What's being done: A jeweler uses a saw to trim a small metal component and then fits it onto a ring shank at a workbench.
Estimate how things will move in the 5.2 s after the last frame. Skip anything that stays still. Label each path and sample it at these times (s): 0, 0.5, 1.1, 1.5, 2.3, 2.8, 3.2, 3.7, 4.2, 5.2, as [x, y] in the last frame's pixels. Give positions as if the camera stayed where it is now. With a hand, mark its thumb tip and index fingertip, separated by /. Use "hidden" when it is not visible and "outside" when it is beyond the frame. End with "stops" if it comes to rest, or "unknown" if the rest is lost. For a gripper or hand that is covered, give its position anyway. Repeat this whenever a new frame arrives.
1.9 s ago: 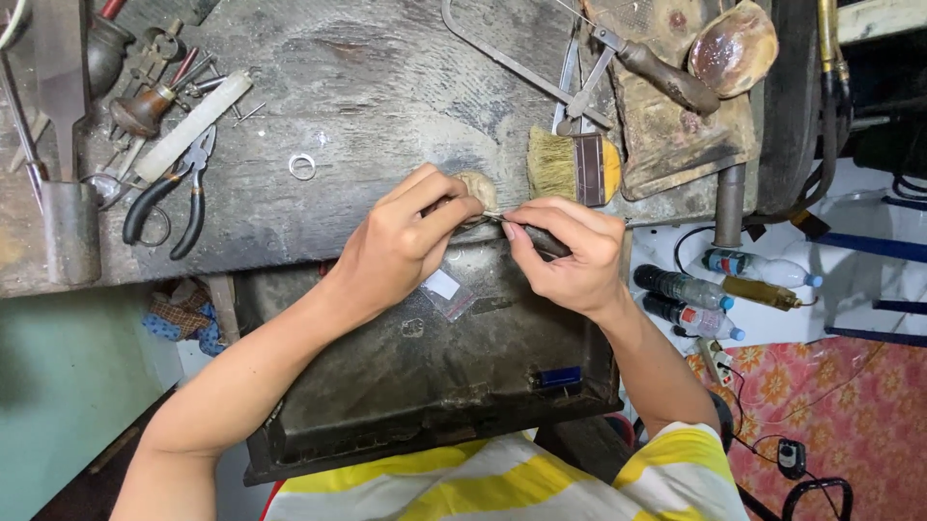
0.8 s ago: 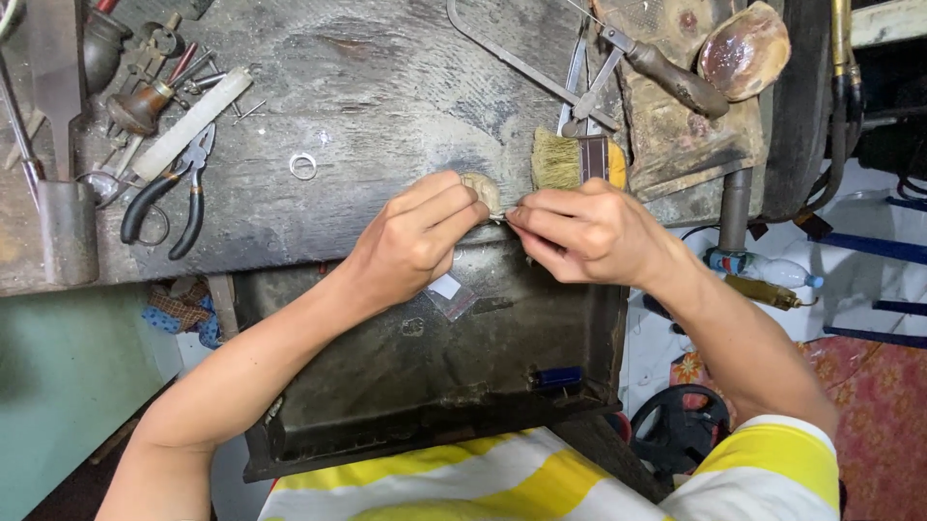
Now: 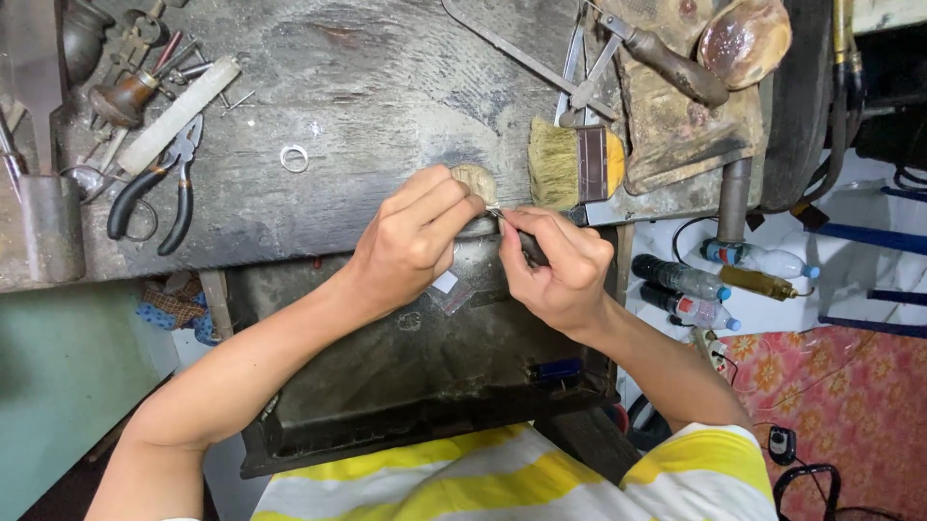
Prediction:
small silver pronged setting on a stem: [491, 208] [497, 212] [486, 245] [485, 248] [488, 246] [483, 211] [476, 214] [489, 212] [491, 209] [456, 204]
short dark-handled blade tool: [527, 243] [557, 224] [539, 236] [535, 238] [540, 237] [543, 235] [540, 240] [535, 235] [531, 228] [509, 216]
left hand: [451, 207]/[485, 210] [481, 201]/[487, 210] [483, 230]/[492, 236] [480, 229]/[491, 239] [478, 231]/[491, 231] [464, 207]/[474, 210] [462, 205]/[473, 207] [454, 204]/[476, 206] [455, 209]/[477, 208] [458, 226]/[449, 201]
right hand: [509, 218]/[503, 220] [518, 220]/[520, 202] [491, 238]/[501, 236] [489, 239]/[497, 234] [489, 243]/[503, 235] [502, 210]/[508, 197] [510, 220]/[511, 218] [506, 210]/[507, 216] [512, 213]/[509, 221] [477, 215]/[469, 207]

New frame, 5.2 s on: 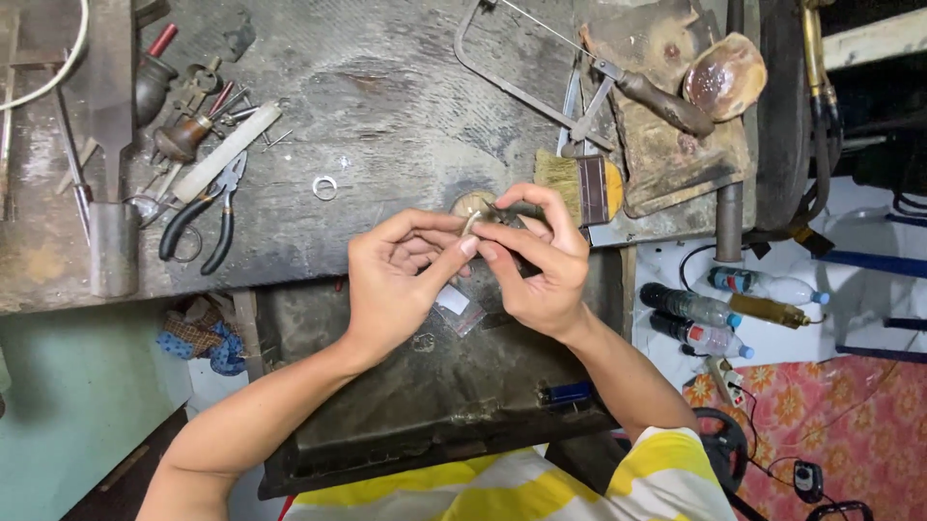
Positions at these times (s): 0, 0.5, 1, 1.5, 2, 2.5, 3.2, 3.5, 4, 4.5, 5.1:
small silver pronged setting on a stem: [469, 224] [468, 228] [474, 235] [484, 256] [486, 257] [488, 258] [491, 254] [484, 247] [487, 245] [475, 251] [479, 250]
short dark-handled blade tool: [517, 234] [516, 238] [521, 242] [523, 251] [528, 251] [528, 251] [529, 249] [527, 246] [525, 246] [516, 242] [513, 247]
left hand: [471, 245]/[463, 222] [479, 247]/[471, 204] [485, 260]/[479, 213] [477, 247]/[482, 250] [476, 247]/[489, 252] [480, 246]/[499, 252] [477, 242]/[490, 242] [467, 236]/[476, 236] [470, 239]/[476, 242] [485, 277]/[475, 251] [487, 278]/[479, 252]
right hand: [488, 235]/[480, 227] [499, 239]/[486, 221] [495, 237]/[493, 220] [489, 257]/[495, 246] [489, 256]/[498, 245] [491, 253]/[502, 244] [497, 255]/[506, 243] [497, 243]/[500, 236] [499, 237]/[498, 230] [490, 239]/[476, 229] [489, 245]/[482, 223]

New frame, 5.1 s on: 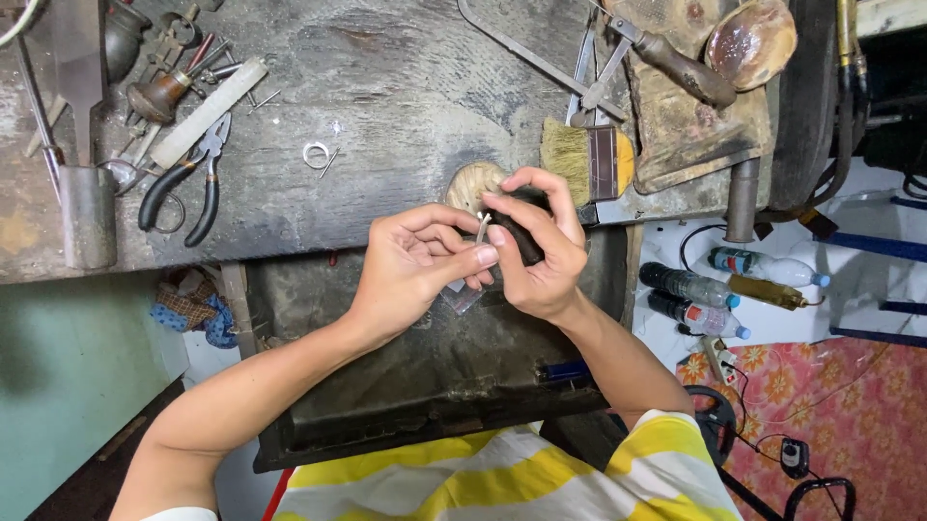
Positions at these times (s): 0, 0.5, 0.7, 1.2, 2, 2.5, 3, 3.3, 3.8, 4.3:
small silver pronged setting on a stem: [482, 226] [486, 228] [486, 233] [488, 242] [460, 210] [408, 194] stops
short dark-handled blade tool: [521, 223] [529, 226] [526, 229] [525, 231] [476, 89] stops
jeweler's frame saw: [595, 64] [595, 64] [595, 64] [595, 64] [595, 64] [597, 54] [660, 154] [537, 241] [456, 286] [591, 223]
white wax candle: [210, 111] [210, 111] [210, 111] [210, 111] [210, 111] [210, 111] [215, 96] [314, 179] [365, 256] [233, 138]
left hand: [490, 256]/[482, 228] [489, 248]/[484, 226] [483, 239]/[488, 225] [482, 232]/[494, 230] [451, 216]/[457, 201] [325, 218]/[318, 232] [215, 123]/[191, 104] [301, 210]/[301, 193] [351, 273]/[359, 247] [422, 199]/[410, 183]
right hand: [493, 221]/[486, 197] [496, 228]/[491, 209] [498, 232]/[494, 221] [494, 241]/[499, 229] [526, 86]/[517, 45] [673, 45]/[680, 22] [617, 255]/[629, 215] [516, 329]/[526, 296] [481, 348]/[495, 319] [537, 329]/[572, 280]

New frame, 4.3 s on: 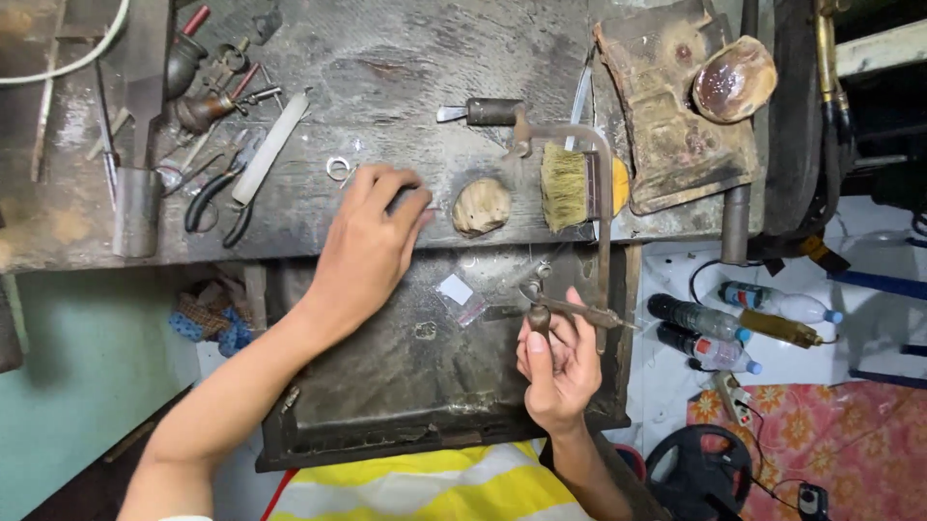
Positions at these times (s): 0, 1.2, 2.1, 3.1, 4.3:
jeweler's frame saw: [582, 232] [652, 191] [647, 187] [651, 190] [637, 190]
white wax candle: [269, 149] [316, 146] [318, 144] [316, 163] [316, 163]
left hand: [431, 210]/[421, 195] [286, 129]/[292, 96] [342, 194]/[350, 157] [395, 283]/[395, 277] [456, 230]/[477, 223]
right hand: [536, 338]/[570, 293] [606, 296]/[646, 267] [599, 298]/[637, 271] [600, 300]/[635, 271] [587, 304]/[619, 275]

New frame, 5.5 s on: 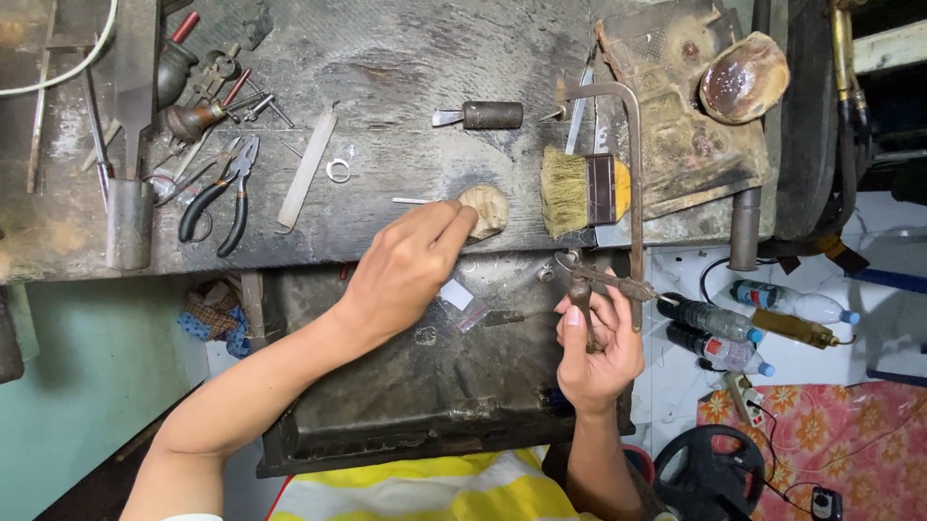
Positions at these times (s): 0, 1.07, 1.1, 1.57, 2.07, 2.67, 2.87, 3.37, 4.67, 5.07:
small silver pronged setting on a stem: [413, 201] [413, 201] [413, 201] [413, 201] [413, 201] [430, 215] [464, 223] stops
short dark-handled blade tool: [482, 114] [482, 114] [482, 114] outside outside hidden hidden hidden hidden hidden
jeweler's frame saw: [616, 198] [618, 206] [619, 204] [627, 206] [637, 208] [593, 202] [515, 264] [467, 226] [452, 224] [470, 256]
left hand: [455, 224]/[470, 213] [482, 156]/[470, 98] [477, 140]/[462, 72] [363, 5]/outside outside [427, 209]/[418, 200] [451, 229]/[457, 219] [457, 223]/[463, 226] [449, 230]/[462, 233] [446, 229]/[454, 238]
right hand: [578, 309]/[607, 285] [577, 315]/[608, 288] [577, 315]/[607, 288] [585, 318]/[614, 292] [590, 323]/[622, 297] [538, 331]/[566, 293] [514, 330]/[525, 306] [503, 299]/[492, 269] [499, 302]/[489, 271] [508, 335]/[507, 309]

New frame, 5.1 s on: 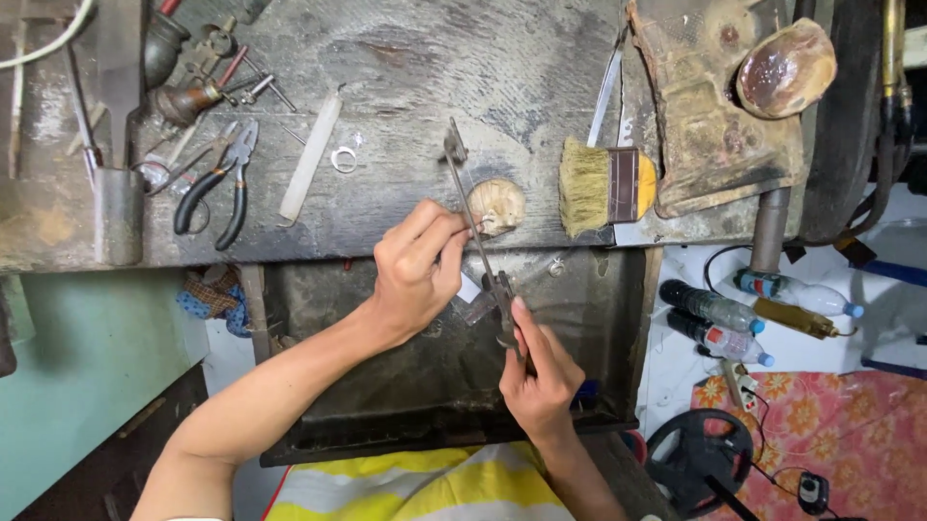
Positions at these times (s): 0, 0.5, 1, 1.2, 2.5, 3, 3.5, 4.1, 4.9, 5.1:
jeweler's frame saw: [481, 249] [489, 237] [458, 232] [483, 272] [485, 208] [494, 250] [508, 276] [490, 238] [497, 238] [496, 235]
right hand: [518, 332]/[519, 307] [524, 328]/[520, 297] [518, 311]/[509, 283] [527, 340]/[520, 313] [517, 315]/[519, 284] [515, 340]/[523, 308] [529, 364]/[531, 332] [510, 332]/[521, 303] [525, 342]/[526, 344] [521, 336]/[522, 324]

